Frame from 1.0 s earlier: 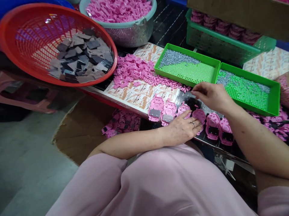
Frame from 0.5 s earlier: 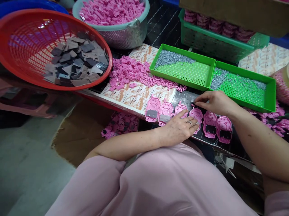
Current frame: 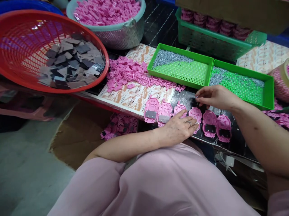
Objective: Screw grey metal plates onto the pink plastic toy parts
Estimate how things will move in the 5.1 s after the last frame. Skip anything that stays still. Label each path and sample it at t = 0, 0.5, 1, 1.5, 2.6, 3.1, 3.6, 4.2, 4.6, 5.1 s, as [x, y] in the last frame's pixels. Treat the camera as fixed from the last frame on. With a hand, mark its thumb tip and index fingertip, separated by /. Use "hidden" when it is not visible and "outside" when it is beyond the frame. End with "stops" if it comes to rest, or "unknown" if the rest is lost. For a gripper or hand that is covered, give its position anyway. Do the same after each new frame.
left hand: [194, 129]/[198, 125] [194, 129]/[198, 125] [193, 129]/[197, 125] [207, 139]/[213, 128] [209, 132]/[214, 129] [208, 131]/[213, 129] [208, 132]/[213, 130] [207, 132]/[213, 129] [205, 132]/[212, 129] [223, 137]/[228, 134]
right hand: [195, 100]/[193, 98] [187, 105]/[193, 107] [188, 103]/[197, 98] [210, 107]/[210, 107] [192, 92]/[189, 90] [184, 90]/[182, 91] [183, 89]/[182, 93] [207, 93]/[206, 93] [219, 109]/[221, 110] [217, 110]/[217, 111]

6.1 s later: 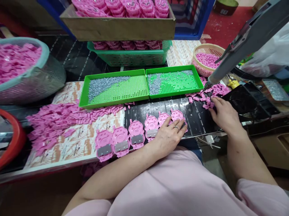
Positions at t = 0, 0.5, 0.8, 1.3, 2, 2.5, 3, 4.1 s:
small pink plastic clip: hidden hidden [194, 108] [192, 107] [194, 116] [191, 114] [179, 114] [180, 113]
left hand: [181, 132]/[187, 126] [181, 133]/[186, 126] [182, 135]/[187, 129] [183, 133]/[186, 127] [183, 133]/[186, 128] [183, 133]/[186, 128] [182, 132]/[186, 128] [168, 134]/[171, 128]
right hand: [209, 107]/[210, 97] [200, 106]/[198, 102] [194, 110]/[195, 108] [193, 109]/[193, 106] [193, 118]/[193, 112] [193, 117]/[191, 115] [179, 118]/[178, 116] [180, 103]/[183, 101]

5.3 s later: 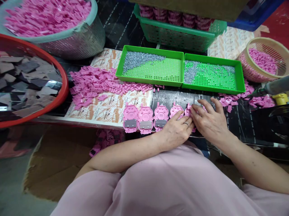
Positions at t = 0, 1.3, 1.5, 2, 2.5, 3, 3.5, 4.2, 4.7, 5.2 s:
small pink plastic clip: hidden hidden hidden [226, 111] [223, 117] [181, 111] [177, 109] [178, 108] [178, 108] hidden
small pink plastic clip: hidden hidden hidden hidden hidden hidden hidden [214, 102] [182, 103] [162, 109]
left hand: [192, 127]/[194, 123] [191, 129]/[193, 123] [193, 129]/[194, 123] [192, 125]/[195, 119] [170, 122]/[174, 118] [175, 130]/[180, 122] [174, 129]/[180, 122] [172, 128]/[175, 121] [161, 134]/[163, 125] [159, 130]/[164, 124]
right hand: [195, 114]/[190, 110] [190, 110]/[193, 113] [201, 108]/[198, 106] [229, 112]/[227, 108] [230, 119]/[224, 116] [186, 113]/[183, 111] [178, 112]/[178, 111] [214, 103]/[216, 103] [184, 107]/[183, 103] [167, 113]/[166, 110]

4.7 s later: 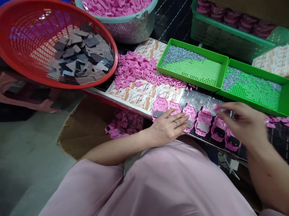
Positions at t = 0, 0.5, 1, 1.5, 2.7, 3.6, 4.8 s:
small pink plastic clip: [216, 107] [190, 108] hidden hidden hidden hidden hidden
small pink plastic clip: hidden hidden hidden [145, 90] [176, 105] [175, 106] hidden
left hand: [185, 132]/[189, 124] [184, 127]/[189, 123] [150, 95]/[154, 92] [150, 94]/[141, 89] [174, 130]/[178, 120] [175, 129]/[178, 120] [130, 85]/[132, 84]
right hand: [218, 112]/[217, 108] [194, 113]/[193, 110] [193, 101]/[194, 98] [160, 95]/[161, 95] [180, 107]/[178, 105] [179, 110]/[179, 106] [181, 107]/[181, 104]

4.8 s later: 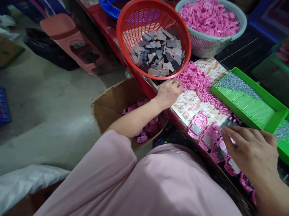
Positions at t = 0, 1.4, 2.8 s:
left hand: [179, 89]/[180, 88] [209, 118]/[206, 117] [194, 137]/[196, 124]
right hand: [222, 132]/[223, 129] [209, 126]/[207, 120] [202, 119]/[202, 117]

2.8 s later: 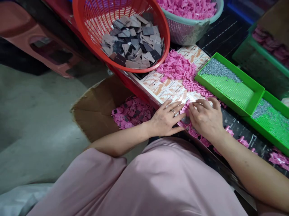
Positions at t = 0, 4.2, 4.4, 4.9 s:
grey electric screwdriver: hidden [288, 61] outside outside
left hand: [184, 128]/[185, 115] [197, 118]/[198, 102] stops
right hand: [190, 109]/[190, 107] outside/[272, 59] [285, 36]/[279, 44] [273, 32]/[275, 37]

